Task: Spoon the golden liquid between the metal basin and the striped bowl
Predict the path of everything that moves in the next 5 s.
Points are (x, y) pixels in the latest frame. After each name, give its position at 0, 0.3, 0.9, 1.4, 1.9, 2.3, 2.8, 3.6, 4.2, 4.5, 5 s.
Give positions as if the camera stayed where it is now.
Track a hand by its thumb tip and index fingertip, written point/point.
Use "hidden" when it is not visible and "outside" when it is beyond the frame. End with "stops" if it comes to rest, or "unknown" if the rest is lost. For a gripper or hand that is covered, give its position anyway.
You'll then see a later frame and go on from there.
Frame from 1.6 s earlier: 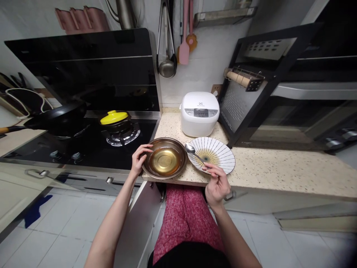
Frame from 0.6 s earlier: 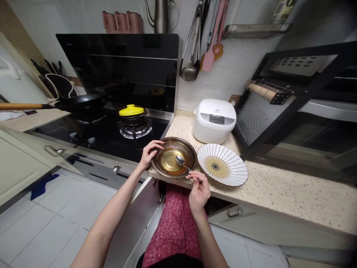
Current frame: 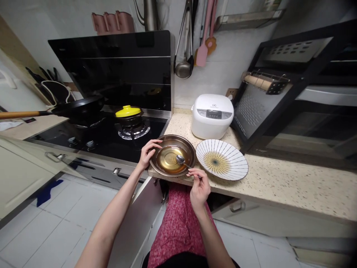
metal spoon: (187, 166) (188, 166) (185, 165) (185, 165) (190, 164) (198, 162) (209, 163) (210, 163) (211, 164) (196, 166) (190, 168)
right hand: (196, 174)/(191, 175) (196, 174)/(191, 175) (193, 174)/(188, 176) (194, 174)/(188, 175) (201, 175)/(195, 176) (212, 177)/(205, 177) (222, 177)/(216, 176) (210, 177)/(203, 175) (219, 182)/(213, 179) (209, 182)/(202, 181) (198, 178)/(192, 180)

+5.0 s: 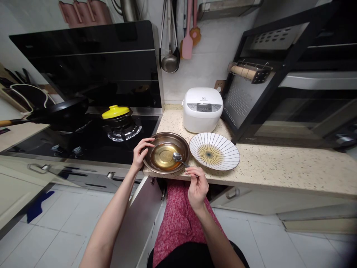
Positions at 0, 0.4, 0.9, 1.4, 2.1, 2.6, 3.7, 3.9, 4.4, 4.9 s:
metal spoon: (185, 164) (183, 164) (182, 163) (180, 163) (180, 161) (181, 161) (191, 159) (194, 159) (204, 157) (204, 158)
right hand: (194, 173)/(188, 175) (192, 172)/(186, 174) (189, 171)/(184, 173) (188, 170)/(183, 171) (188, 170)/(183, 172) (191, 171)/(185, 173) (205, 174)/(199, 174) (208, 174)/(203, 174) (215, 172)/(210, 170) (208, 171)/(203, 169)

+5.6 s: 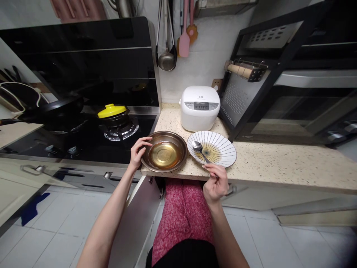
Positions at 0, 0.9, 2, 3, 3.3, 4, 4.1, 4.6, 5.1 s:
metal spoon: (204, 156) (181, 162) (178, 160) (179, 159) (184, 159) (201, 154) stops
right hand: (212, 172)/(207, 170) (189, 172)/(183, 172) (185, 167)/(179, 169) (191, 168)/(184, 170) (196, 169)/(190, 170) (211, 168)/(205, 166) (209, 168)/(204, 166) (202, 167)/(196, 165) (202, 168)/(195, 165)

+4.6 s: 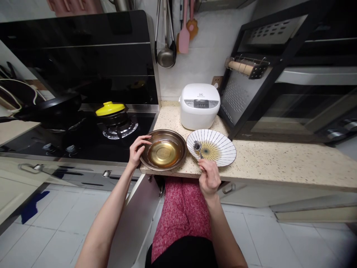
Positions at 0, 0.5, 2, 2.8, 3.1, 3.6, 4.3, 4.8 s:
metal spoon: (200, 154) (200, 154) (179, 159) (176, 158) (176, 158) (178, 158) (190, 154) (199, 153)
right hand: (202, 166)/(196, 164) (201, 166)/(195, 164) (185, 167)/(180, 168) (185, 165)/(179, 167) (186, 166)/(180, 168) (190, 167)/(183, 168) (205, 167)/(198, 167) (211, 166)/(206, 165)

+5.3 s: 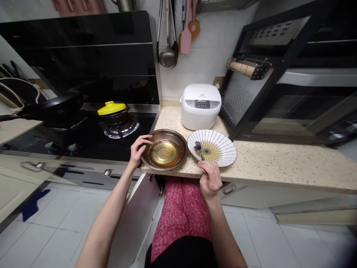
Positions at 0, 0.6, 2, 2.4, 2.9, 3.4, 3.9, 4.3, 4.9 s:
metal spoon: (201, 155) (202, 154) (180, 160) (180, 160) (177, 158) (177, 158) (177, 158) (183, 156) (197, 152)
right hand: (203, 167)/(197, 166) (212, 171)/(206, 168) (188, 167)/(182, 170) (187, 166)/(181, 169) (185, 166)/(180, 168) (185, 166)/(180, 167) (188, 167)/(182, 169) (196, 168)/(189, 168) (213, 166)/(207, 166)

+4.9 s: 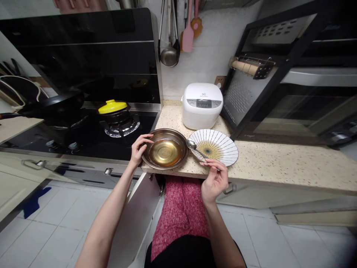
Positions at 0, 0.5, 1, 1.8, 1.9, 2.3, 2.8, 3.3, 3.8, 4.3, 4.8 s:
metal spoon: (199, 152) (201, 155) (197, 156) (199, 155) (194, 156) (182, 160) (179, 160) (177, 159) (175, 158) (178, 158) (183, 157)
right hand: (214, 166)/(209, 166) (206, 167)/(201, 166) (198, 171)/(189, 169) (206, 175)/(200, 172) (205, 176)/(199, 175) (189, 173)/(183, 172) (185, 169)/(179, 169) (185, 168)/(179, 168) (187, 166)/(181, 168) (190, 167)/(183, 169) (196, 168)/(189, 169)

